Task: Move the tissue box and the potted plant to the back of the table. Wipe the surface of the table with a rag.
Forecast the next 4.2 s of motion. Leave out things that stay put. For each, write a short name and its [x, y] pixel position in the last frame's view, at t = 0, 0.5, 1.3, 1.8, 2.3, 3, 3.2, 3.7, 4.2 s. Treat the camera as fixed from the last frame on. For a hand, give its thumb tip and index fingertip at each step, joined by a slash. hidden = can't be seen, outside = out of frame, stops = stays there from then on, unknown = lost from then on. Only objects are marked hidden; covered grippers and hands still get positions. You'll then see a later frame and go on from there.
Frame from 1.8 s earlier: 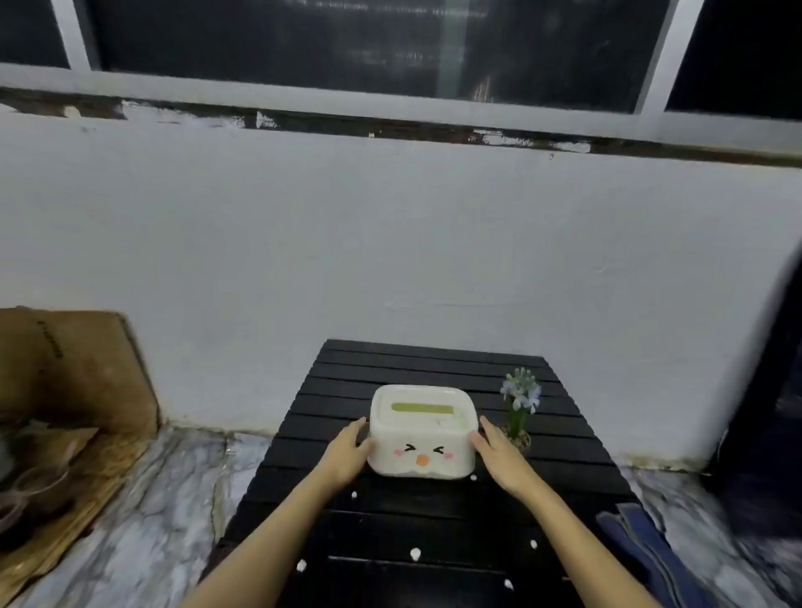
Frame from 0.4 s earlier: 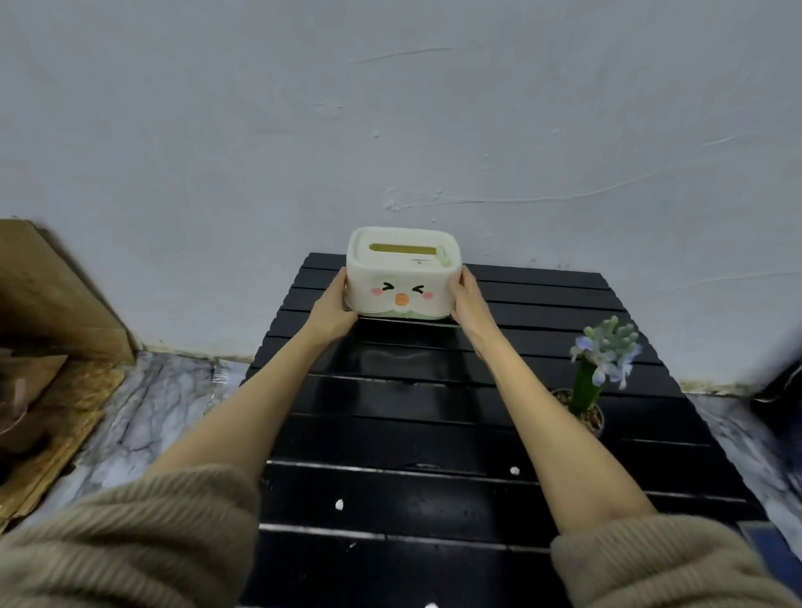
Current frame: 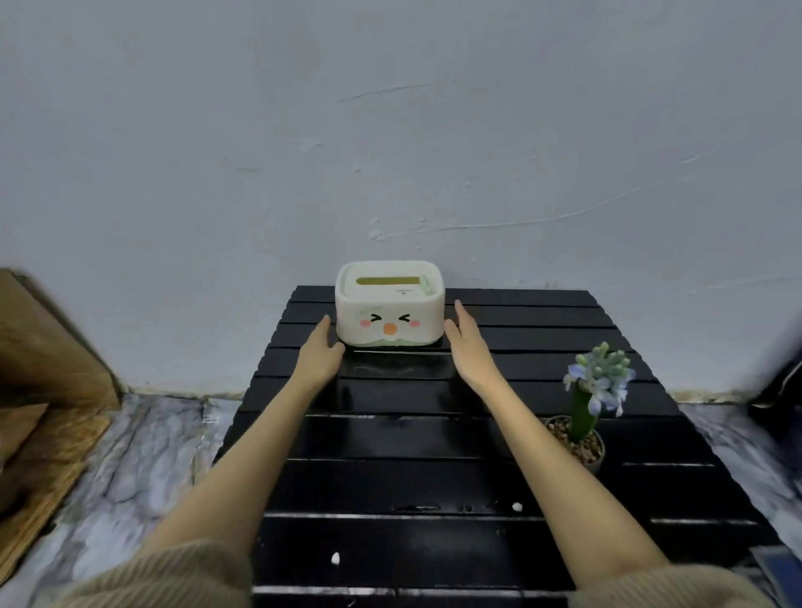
small potted plant with blue flowers: [583, 419] [583, 419] [571, 411] [489, 300] stops
blue rag with grey trim: [774, 574] [774, 574] [774, 574] [774, 574] [774, 574] [754, 566] [747, 547] [531, 563] outside
left hand: [338, 347]/[333, 315] [373, 410]/[373, 377] [375, 408]/[374, 374] [372, 404]/[373, 370] [371, 413]/[374, 375] outside/[209, 559] outside/[192, 583] outside/[213, 583] outside/[214, 587]
right hand: [447, 316]/[457, 300] [502, 466]/[506, 414] [532, 455]/[567, 403] [464, 337]/[492, 308] [491, 396]/[514, 338] outside outside outside/[549, 594] outside

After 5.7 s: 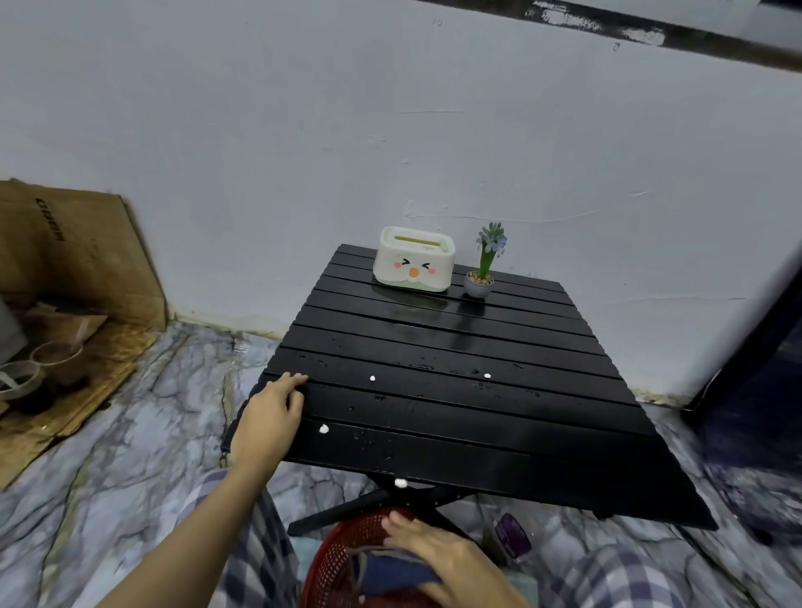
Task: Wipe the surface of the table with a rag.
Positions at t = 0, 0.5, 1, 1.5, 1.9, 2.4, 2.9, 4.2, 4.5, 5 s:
blue rag with grey trim: [391, 570] [496, 353] [384, 366] [331, 470] [431, 420] [373, 371] [351, 493] [319, 390] [371, 467] [532, 373]
left hand: [293, 390]/[305, 374] [293, 389]/[303, 370] [286, 384]/[295, 362] [272, 380]/[286, 359] [282, 381]/[292, 362] [278, 380]/[289, 361] stops
right hand: [399, 561]/[378, 508] [503, 361]/[498, 339] [386, 371]/[387, 356] [337, 472]/[316, 451] [427, 427]/[413, 404] [373, 380]/[372, 364] [346, 489]/[328, 470] [334, 400]/[319, 387] [375, 470]/[358, 460] [532, 385]/[536, 374]

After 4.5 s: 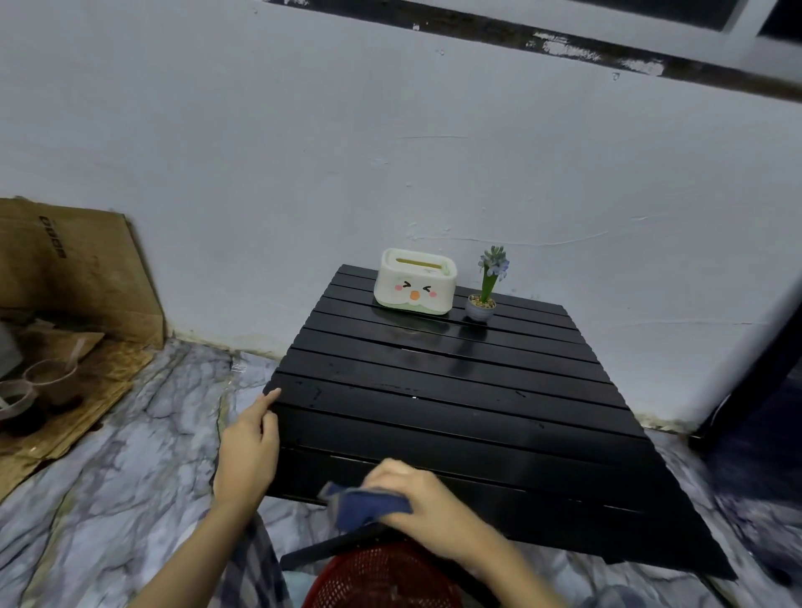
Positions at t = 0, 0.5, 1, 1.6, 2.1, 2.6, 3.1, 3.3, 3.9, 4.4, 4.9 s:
blue rag with grey trim: [367, 506] [536, 402] [341, 377] [438, 400] [401, 391] [302, 434] [549, 491] [590, 476] [296, 383] [494, 368] [439, 402]
left hand: [263, 410]/[279, 387] [268, 409]/[284, 387] [263, 404]/[282, 384] [270, 407]/[292, 381] [260, 375]/[286, 353] [270, 359]/[294, 338] [317, 380]/[336, 356] [312, 379]/[330, 356] [282, 361]/[296, 342] [306, 362]/[322, 344] [277, 396]/[293, 374]
right hand: [371, 510]/[354, 499] [537, 415]/[541, 403] [340, 383]/[351, 353] [445, 403]/[444, 389] [400, 384]/[398, 376] [289, 459]/[258, 429] [559, 544]/[533, 475] [588, 484]/[579, 444] [258, 387]/[257, 377] [504, 380]/[497, 363] [420, 417]/[413, 400]

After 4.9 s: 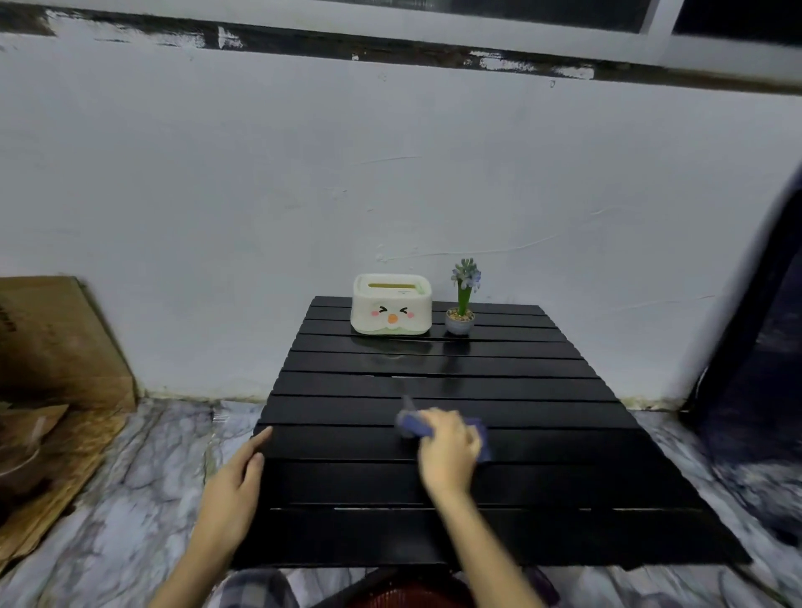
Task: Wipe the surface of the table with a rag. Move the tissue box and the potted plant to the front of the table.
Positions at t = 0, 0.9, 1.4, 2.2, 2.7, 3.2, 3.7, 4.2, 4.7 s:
white tissue box with cartoon face: [391, 305] [391, 305] [391, 305] [391, 305] [391, 305] [395, 309] [412, 359] stops
blue rag with grey trim: [432, 429] [649, 498] [285, 499] [628, 482] hidden hidden hidden hidden hidden
left hand: [261, 454]/[275, 427] [302, 455]/[316, 428] [282, 434]/[297, 408] [316, 441]/[339, 415] [328, 319]/[333, 305] [359, 327]/[368, 308] [357, 393]/[358, 354] [343, 391]/[346, 357] [340, 385]/[338, 354]
right hand: [415, 448]/[406, 430] [650, 524]/[645, 486] [248, 524]/[251, 491] [611, 498]/[602, 445] [446, 315]/[451, 292] [434, 318]/[425, 302] [468, 364]/[459, 340] [461, 329]/[486, 310] [453, 326]/[478, 316]

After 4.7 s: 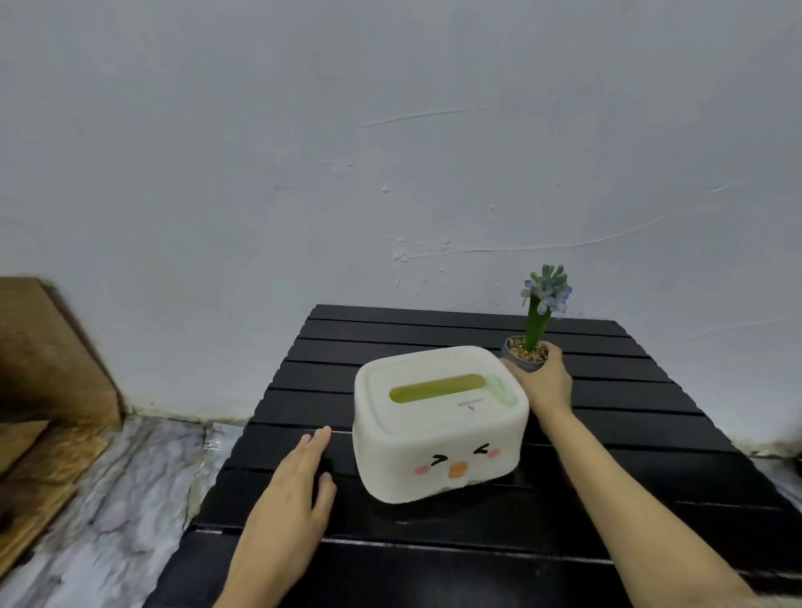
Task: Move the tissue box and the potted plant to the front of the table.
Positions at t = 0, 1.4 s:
small potted plant with blue flowers: [534, 327] [608, 418]
left hand: [323, 463]/[323, 410] [371, 488]/[366, 409]
right hand: [500, 358]/[537, 342] [501, 440]/[508, 385]

